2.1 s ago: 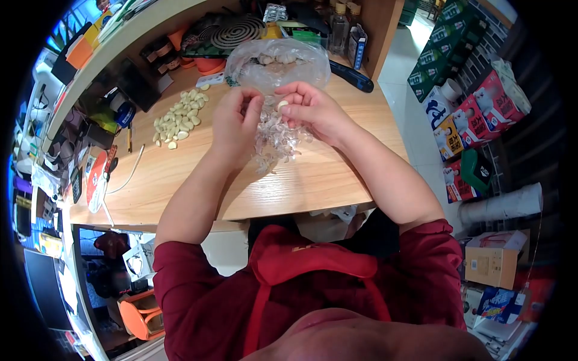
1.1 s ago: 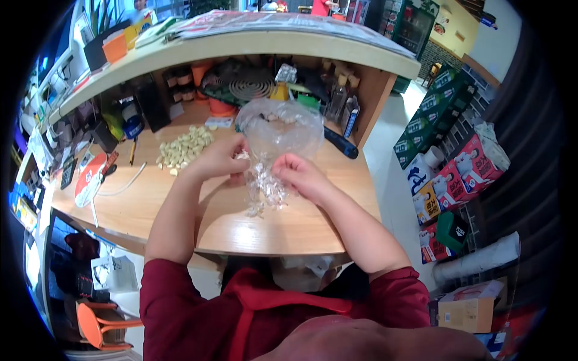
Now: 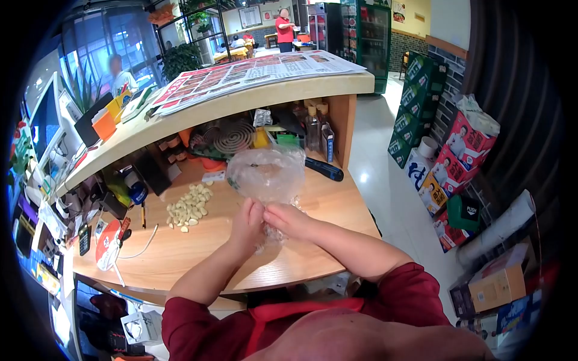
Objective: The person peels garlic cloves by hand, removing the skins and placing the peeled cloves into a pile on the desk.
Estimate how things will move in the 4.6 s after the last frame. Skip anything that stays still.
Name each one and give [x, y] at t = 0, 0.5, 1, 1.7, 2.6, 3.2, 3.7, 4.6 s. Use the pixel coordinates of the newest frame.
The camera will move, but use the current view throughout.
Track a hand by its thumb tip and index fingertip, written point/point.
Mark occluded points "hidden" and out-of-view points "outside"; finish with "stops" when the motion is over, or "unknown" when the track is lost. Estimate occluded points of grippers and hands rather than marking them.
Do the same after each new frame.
left hand: [259, 205]/[262, 212] [255, 201]/[257, 198] [263, 205]/[262, 200] [266, 209]/[266, 209] [255, 207]/[255, 207] [265, 208]/[266, 205] stops
right hand: [265, 216]/[266, 219] [271, 200]/[269, 202] [267, 206]/[265, 203] [272, 213]/[272, 209] [274, 197]/[273, 192] [270, 211]/[271, 202] stops

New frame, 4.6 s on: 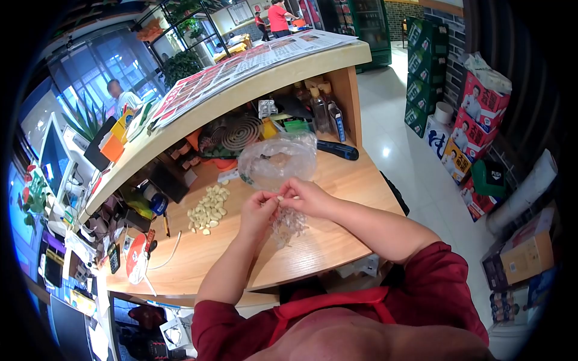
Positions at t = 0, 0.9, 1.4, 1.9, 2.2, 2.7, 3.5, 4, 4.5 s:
left hand: [276, 198]/[278, 197] [277, 200]/[276, 199] [280, 205]/[282, 200] [278, 203]/[280, 198] [279, 200]/[276, 193] [271, 197]/[272, 191] [286, 206]/[288, 207] [283, 202]/[283, 201] [277, 202]/[277, 201]
right hand: [283, 204]/[285, 193] [283, 201]/[284, 192] [285, 206]/[288, 197] [284, 204]/[287, 195] [284, 206]/[283, 197] [284, 195]/[285, 189] [285, 197]/[287, 196] [285, 191]/[286, 191] [283, 196]/[285, 192]

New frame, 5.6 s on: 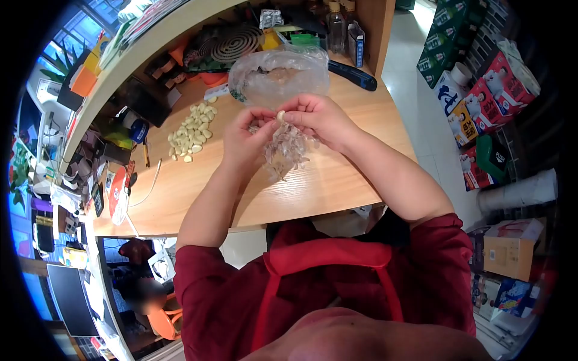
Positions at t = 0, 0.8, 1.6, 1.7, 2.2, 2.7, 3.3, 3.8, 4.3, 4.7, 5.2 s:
partial garlic bulb: [255, 126] [254, 128] [252, 127] [252, 127] [265, 121] [268, 120] [273, 125] stops
slender garlic clove: [281, 116] [279, 119] [285, 102] [285, 103] [309, 123] [301, 127] hidden hidden hidden hidden hidden
left hand: [277, 124]/[274, 117] [274, 121]/[273, 117] [268, 120]/[269, 115] [269, 122]/[271, 117] [279, 127]/[274, 100] [274, 122]/[275, 116] [267, 118]/[276, 120] [274, 127]/[279, 113] [282, 132]/[278, 116] stops
right hand: [284, 117]/[280, 110] [282, 126]/[281, 114] [291, 106]/[284, 102] [294, 104]/[285, 101] [296, 113]/[289, 109] [287, 112]/[286, 121] [274, 128]/[284, 143] [277, 128]/[280, 143] [278, 125]/[279, 141] [278, 124]/[282, 146] [278, 122]/[283, 146]

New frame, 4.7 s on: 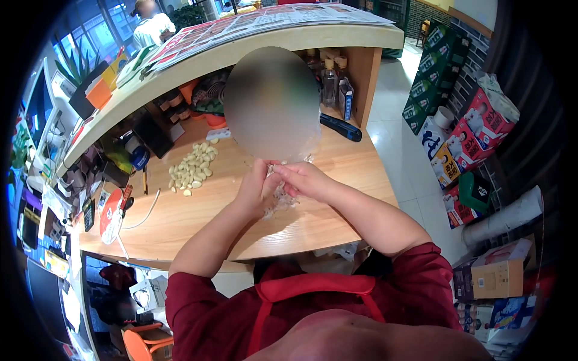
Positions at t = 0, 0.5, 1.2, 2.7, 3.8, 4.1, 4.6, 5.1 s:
partial garlic bulb: [271, 169] [272, 170] [272, 173] [272, 172] [258, 159] [261, 162] stops
left hand: [280, 174]/[275, 163] [280, 174]/[276, 164] [281, 181]/[277, 166] [281, 178]/[276, 163] [263, 161]/[262, 156] [263, 162]/[265, 158] [262, 166]/[268, 160] [264, 167]/[267, 164]
right hand: [277, 168]/[278, 188] [277, 167]/[278, 188] [277, 169]/[280, 188] [277, 169]/[280, 189] [280, 164]/[285, 176] [286, 170]/[282, 164] [281, 164]/[275, 164] [282, 161]/[279, 169]

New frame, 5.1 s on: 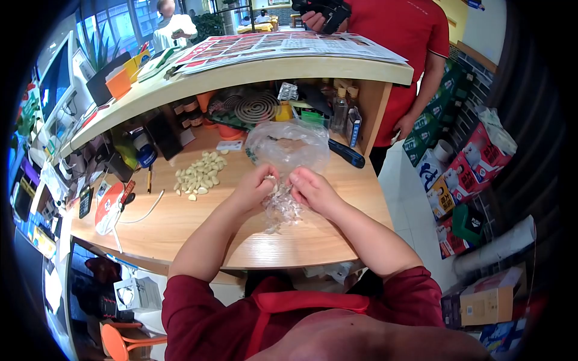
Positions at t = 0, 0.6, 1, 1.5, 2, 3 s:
partial garlic bulb: [271, 180] [273, 185] [264, 192] [253, 201] stops
white charging cable: [146, 214] [146, 214] [146, 214] [146, 214] [132, 208] [86, 185]
left hand: [273, 181]/[276, 179] [271, 186]/[278, 184] [263, 185]/[265, 183] [235, 183]/[232, 178] [146, 199]/[147, 197] [107, 148]/[113, 142]
right hand: [293, 177]/[288, 185] [295, 175]/[296, 192] [297, 172]/[294, 192] [295, 173]/[293, 194] [289, 179]/[288, 194] [286, 180]/[287, 199]

